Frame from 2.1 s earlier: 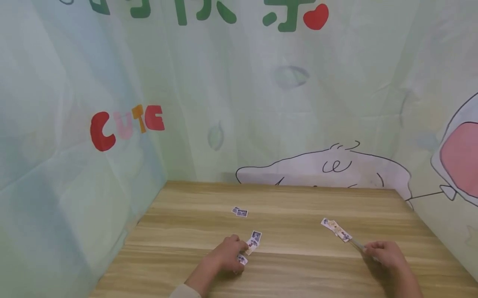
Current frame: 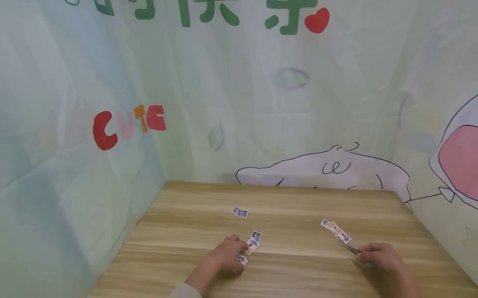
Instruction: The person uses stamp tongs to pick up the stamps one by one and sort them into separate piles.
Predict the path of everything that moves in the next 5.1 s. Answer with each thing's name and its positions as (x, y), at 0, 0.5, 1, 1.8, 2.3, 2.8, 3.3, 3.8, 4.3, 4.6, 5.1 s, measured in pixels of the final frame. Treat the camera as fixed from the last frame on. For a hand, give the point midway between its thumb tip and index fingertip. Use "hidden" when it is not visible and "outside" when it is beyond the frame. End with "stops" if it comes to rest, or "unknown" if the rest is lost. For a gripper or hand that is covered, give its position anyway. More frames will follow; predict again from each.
metal stamp tongs: (356, 252) (344, 248) (333, 245) (318, 242) (308, 241) (296, 242) (289, 242) (281, 245) (275, 245) (272, 244) (272, 242)
right hand: (348, 251) (338, 249) (327, 246) (311, 243) (302, 242) (291, 241) (282, 242) (274, 243) (269, 244) (267, 243) (266, 240)

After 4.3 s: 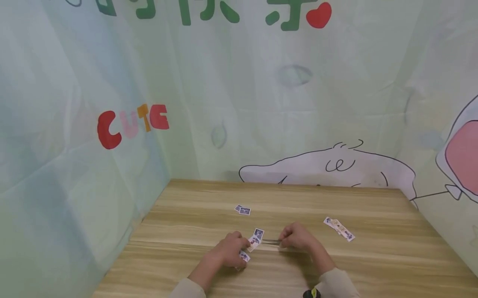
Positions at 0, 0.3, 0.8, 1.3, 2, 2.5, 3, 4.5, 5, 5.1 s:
large cream illustrated stamp: (253, 243) (253, 243) (253, 243) (253, 243) (250, 246) (250, 246) (250, 246) (253, 241) (260, 240) (262, 240)

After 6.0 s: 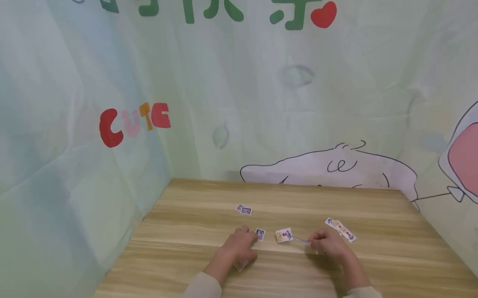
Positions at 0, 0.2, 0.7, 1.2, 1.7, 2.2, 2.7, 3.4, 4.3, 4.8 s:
metal stamp tongs: (306, 241) (308, 240) (318, 240) (333, 240) (351, 239) (357, 241) (359, 242) (359, 244) (362, 246) (355, 246)
large cream illustrated stamp: (284, 235) (286, 234) (295, 233) (311, 231) (329, 229) (335, 228) (337, 229) stops
right hand: (300, 241) (302, 241) (311, 240) (326, 242) (345, 241) (351, 242) (352, 242) (352, 244) (356, 247) (348, 245)

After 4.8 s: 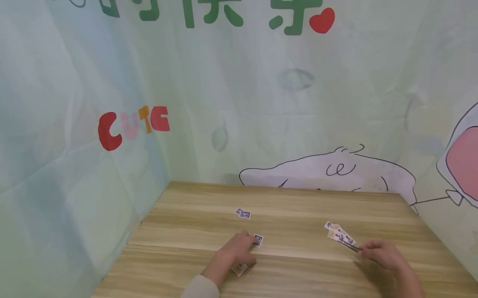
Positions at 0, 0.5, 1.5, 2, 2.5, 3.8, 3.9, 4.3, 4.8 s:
metal stamp tongs: (356, 249) (345, 245) (317, 242) (305, 242) (297, 242) (281, 241) (279, 241) (276, 240) (275, 239)
right hand: (349, 249) (340, 245) (311, 242) (299, 241) (291, 241) (274, 240) (273, 239) stops

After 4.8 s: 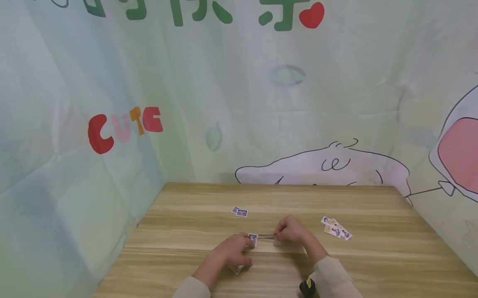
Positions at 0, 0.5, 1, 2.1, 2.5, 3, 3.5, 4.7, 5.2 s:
metal stamp tongs: (272, 237) (270, 237) (271, 238) (269, 229) (268, 227) (267, 222) (264, 219) (266, 218) (268, 220)
small dark blue stamp: (252, 239) (254, 240) (254, 238) (252, 226) (251, 223) (250, 217) stops
left hand: (244, 252) (245, 252) (245, 251) (238, 254) (232, 256) (226, 259) (221, 261) (222, 262) (225, 267)
right hand: (267, 235) (265, 236) (266, 236) (263, 229) (261, 226) (259, 221) (256, 219) (259, 219) (262, 222)

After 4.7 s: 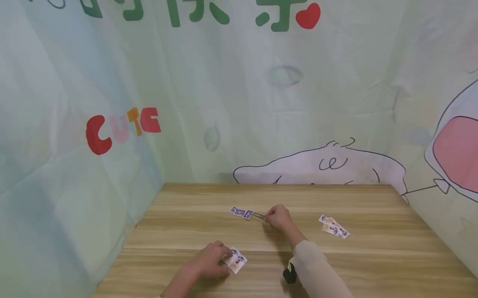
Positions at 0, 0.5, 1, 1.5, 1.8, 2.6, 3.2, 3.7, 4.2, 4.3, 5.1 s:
metal stamp tongs: (264, 217) (266, 220) (267, 227) (268, 235) (266, 242) (261, 252) (259, 252) (260, 252) (261, 252) (261, 252) (267, 248)
large cream illustrated stamp: (238, 264) (238, 264) (238, 264) (238, 264) (238, 264) (238, 264) (238, 264) (240, 262) (241, 262) (241, 261) (247, 254)
left hand: (221, 262) (224, 266) (224, 270) (225, 270) (224, 272) (224, 271) (223, 270) (225, 270) stops
right hand: (257, 218) (260, 221) (261, 227) (263, 234) (262, 239) (257, 249) (253, 249) (254, 250) (254, 249) (255, 249) (262, 246)

